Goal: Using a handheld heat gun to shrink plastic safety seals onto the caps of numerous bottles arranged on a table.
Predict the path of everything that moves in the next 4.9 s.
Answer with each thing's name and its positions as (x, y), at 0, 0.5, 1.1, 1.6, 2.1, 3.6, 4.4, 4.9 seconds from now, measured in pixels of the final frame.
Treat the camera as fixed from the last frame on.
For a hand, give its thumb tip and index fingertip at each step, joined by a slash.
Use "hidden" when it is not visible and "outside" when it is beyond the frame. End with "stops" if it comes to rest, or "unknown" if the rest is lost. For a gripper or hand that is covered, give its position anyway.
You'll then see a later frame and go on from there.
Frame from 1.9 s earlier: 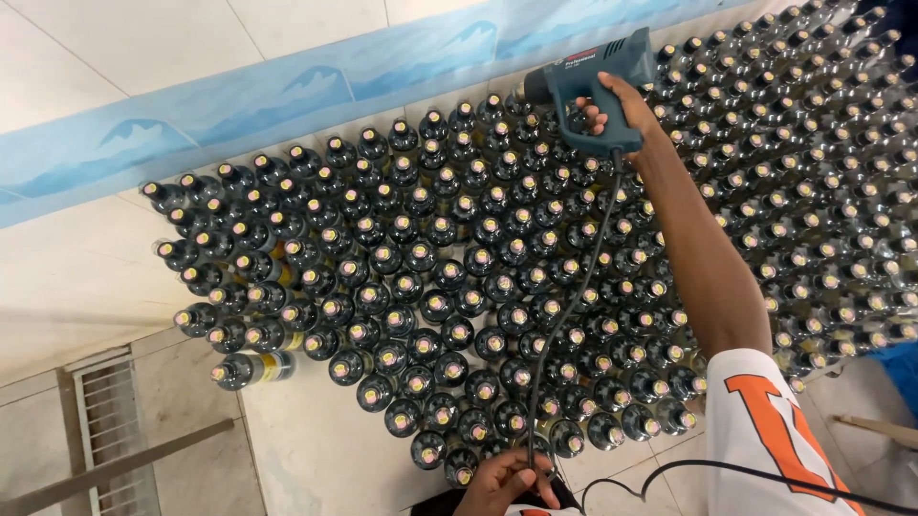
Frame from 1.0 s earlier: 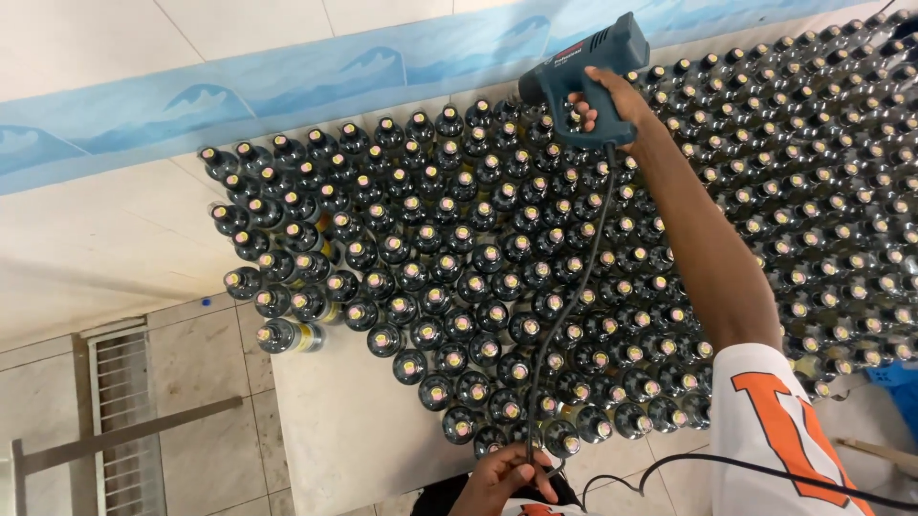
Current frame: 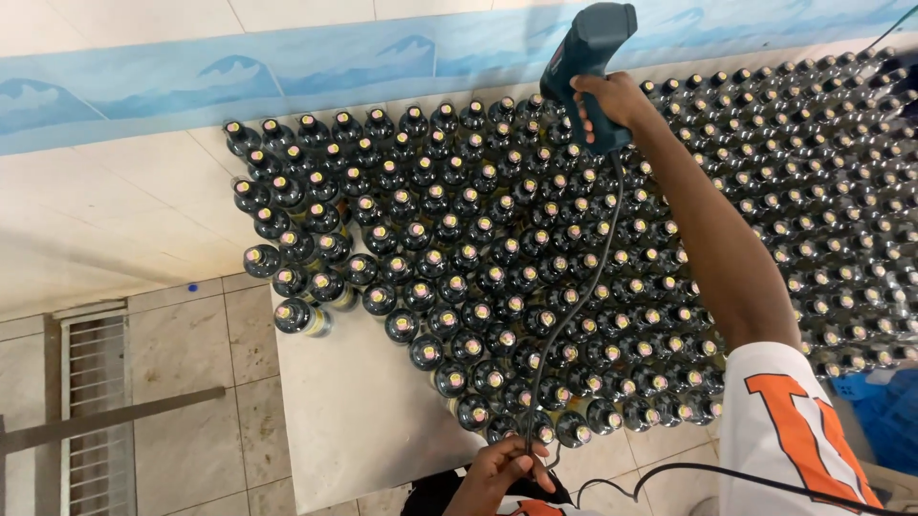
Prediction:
teal heat gun: (585, 64) (624, 60) (571, 76) (534, 78) (496, 77) (368, 80) (286, 89) (224, 105)
black power cord: (541, 365) (564, 370) (538, 371) (522, 376) (507, 380) (441, 389) (407, 397) (395, 397)
left hand: (532, 450)/(547, 451) (545, 456)/(564, 447) (531, 459)/(548, 456) (520, 467)/(538, 460) (509, 474)/(527, 466) (459, 488)/(478, 476) (434, 492)/(453, 479) (428, 492)/(447, 473)
right hand: (574, 83)/(576, 105) (608, 78)/(608, 98) (574, 72)/(556, 97) (533, 76)/(521, 101) (495, 77)/(483, 105) (366, 81)/(366, 109) (281, 93)/(289, 117) (219, 105)/(232, 132)

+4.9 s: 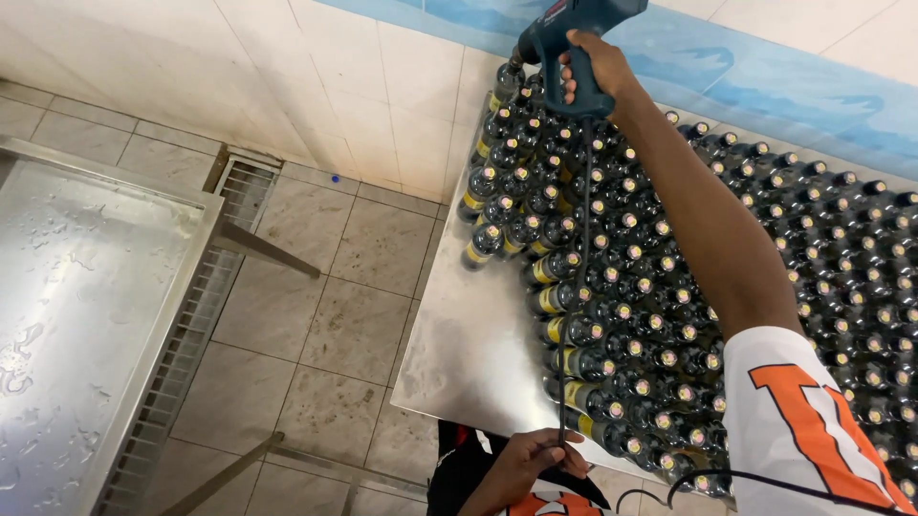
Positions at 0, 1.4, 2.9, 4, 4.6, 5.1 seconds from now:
teal heat gun: (571, 36) (516, 63) (643, 85) (800, 153) (833, 201) (795, 182)
black power cord: (562, 351) (584, 354) (628, 383) (689, 418) (653, 378) (637, 377)
left hand: (566, 446)/(582, 440) (570, 448)/(595, 440) (602, 474)/(625, 471) (644, 496)/(665, 499) (638, 485)/(659, 489) (629, 479)/(651, 482)
right hand: (569, 34)/(557, 61) (518, 81)/(544, 94) (637, 112)/(660, 116) (795, 145)/(792, 177) (848, 202)/(800, 216) (805, 182)/(759, 199)

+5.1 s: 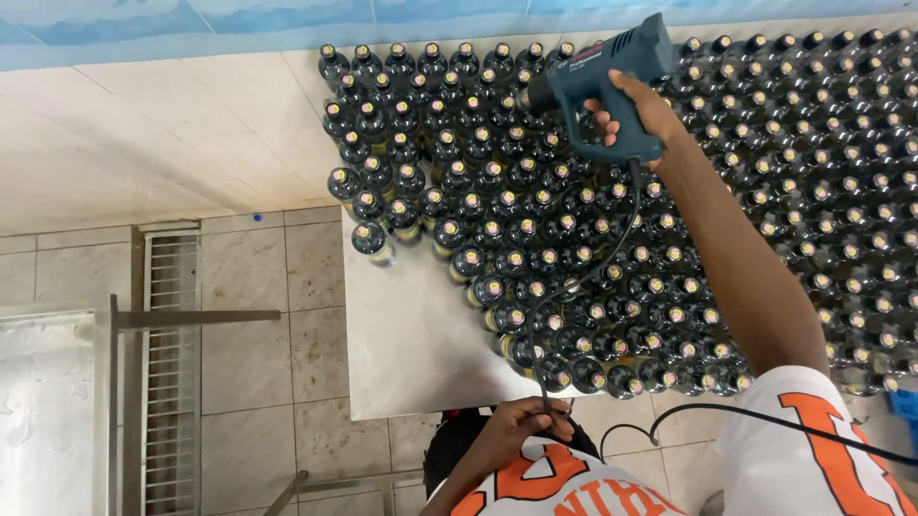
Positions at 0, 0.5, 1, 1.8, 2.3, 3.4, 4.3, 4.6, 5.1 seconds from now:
teal heat gun: (605, 77) (551, 69) (494, 66) (407, 68) (344, 72) (310, 110) (569, 81) (735, 104) (545, 80)
black power cord: (532, 318) (507, 320) (476, 327) (438, 337) (424, 342) (481, 346) (559, 368) (605, 373) (519, 334)
left hand: (547, 416)/(569, 411) (530, 418)/(550, 411) (510, 422)/(529, 415) (483, 431)/(501, 420) (474, 434)/(490, 420) (487, 441)/(508, 426) (516, 448)/(538, 441) (532, 449)/(556, 445) (502, 432)/(526, 421)
right hand: (612, 75)/(584, 106) (560, 63)/(537, 96) (496, 63)/(481, 97) (405, 65)/(401, 99) (343, 65)/(345, 97) (316, 139)/(351, 135) (564, 107)/(596, 133) (726, 123)/(721, 148) (537, 97)/(534, 121)

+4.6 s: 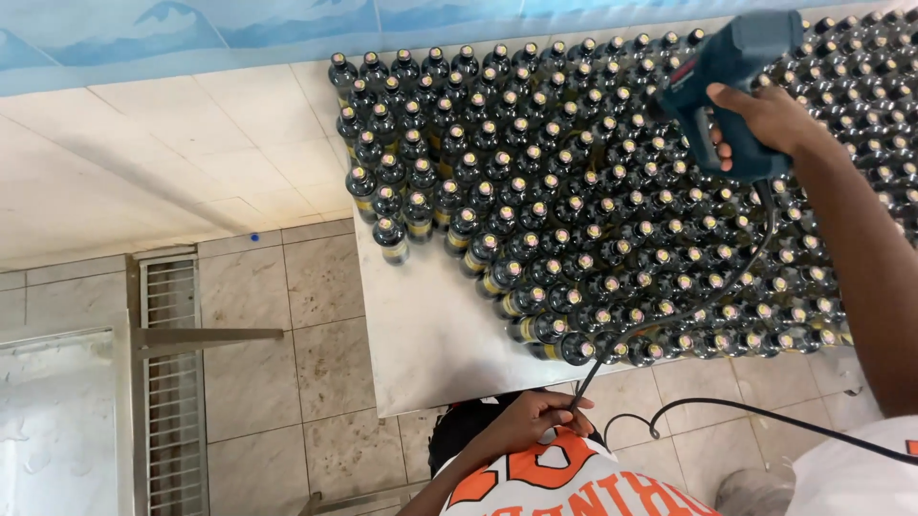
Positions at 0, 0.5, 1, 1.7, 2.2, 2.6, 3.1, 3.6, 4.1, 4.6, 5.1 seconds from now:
teal heat gun: (721, 77) (551, 69) (573, 51) (756, 35) (609, 3) (396, 42) (312, 104) (502, 62) (723, 59) outside outside
black power cord: (631, 333) (547, 305) (544, 303) (623, 294) (603, 276) (565, 278) (536, 326) (583, 323) (667, 310) (792, 349) (799, 343)
left hand: (570, 412)/(592, 406) (542, 397)/(562, 386) (537, 390)/(557, 379) (598, 373)/(611, 366) (605, 361)/(615, 352) (586, 371)/(598, 357) (561, 385)/(571, 374) (575, 405)/(591, 394) (646, 398)/(650, 389) (773, 402)/(773, 397) (784, 405)/(771, 392)
right hand: (715, 94)/(712, 118) (545, 84)/(542, 108) (564, 56)/(575, 94) (745, 36)/(727, 62) (605, 6)/(607, 45) (421, 79)/(413, 71) (326, 147)/(329, 127) (502, 100)/(524, 72) (705, 92)/(706, 88) outside outside

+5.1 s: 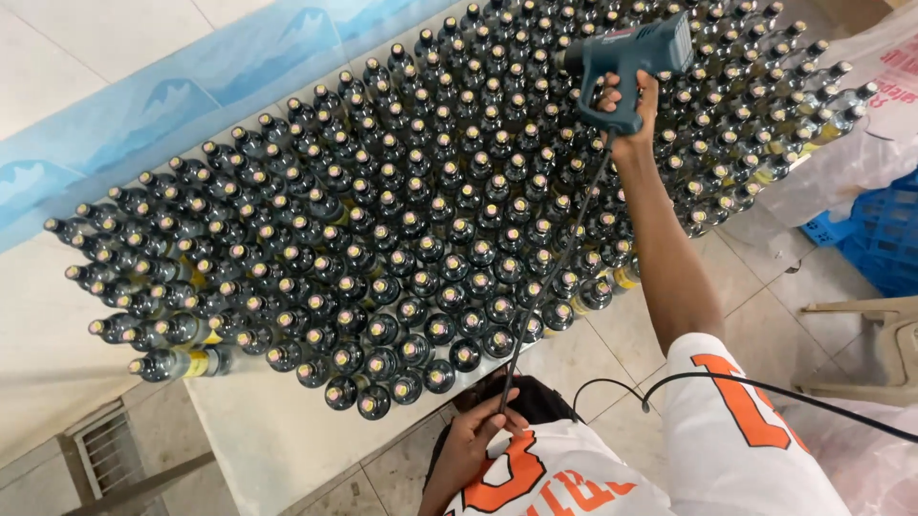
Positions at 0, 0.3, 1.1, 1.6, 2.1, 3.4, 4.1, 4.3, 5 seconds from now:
teal heat gun: (628, 60) (563, 53) (816, 2) outside (811, 11) (609, 321) (554, 300) (543, 294) (552, 271)
black power cord: (522, 333) (514, 323) (687, 267) (699, 254) (716, 252) (654, 439) (618, 374) (618, 358) (697, 338)
left hand: (505, 410)/(518, 390) (519, 401)/(526, 381) (660, 354)/(650, 339) (667, 339)/(660, 325) (665, 340)/(656, 328) outside (534, 468)/(536, 451) (535, 430)/(542, 421) (501, 339)/(468, 327)
right hand: (638, 71)/(613, 73) (576, 64)/(556, 72) (835, 14)/(797, 19) (842, 14)/(806, 24) (826, 29)/(790, 38) (647, 335)/(623, 344) (583, 309)/(565, 321) (577, 300)/(561, 314) (586, 274)/(572, 292)

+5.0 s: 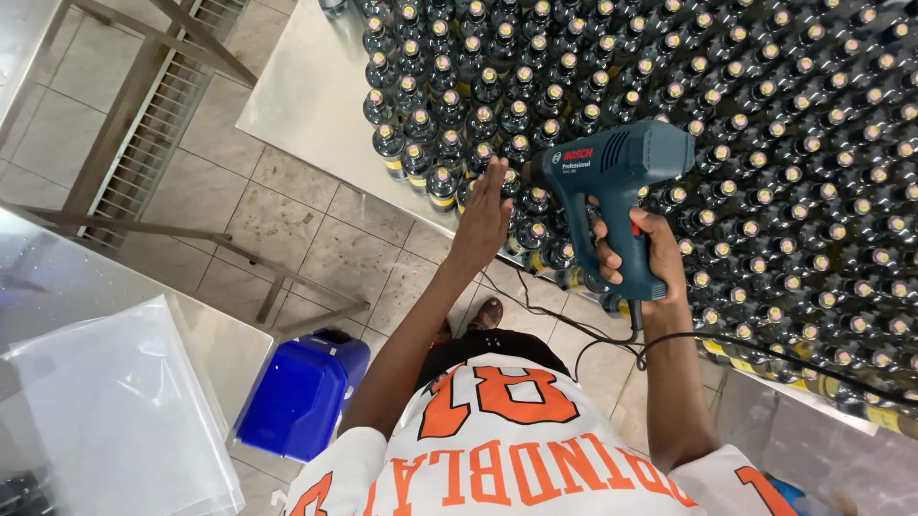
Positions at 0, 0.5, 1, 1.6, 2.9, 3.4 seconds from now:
teal heat gun: (614, 178) (592, 171) (592, 168) (588, 174) (602, 165) (293, 108)
black power cord: (631, 344) (632, 340) (632, 343) (629, 346) (577, 336) (384, 261)
left hand: (511, 197)/(505, 160) (486, 201)/(462, 166) (492, 200)/(467, 165) (492, 202)/(467, 166) (378, 271)/(328, 250) (247, 209)/(213, 193)
right hand: (631, 209)/(603, 213) (611, 197)/(583, 212) (609, 193)/(581, 205) (602, 201)/(583, 213) (617, 217)/(579, 202) (302, 159)/(297, 137)

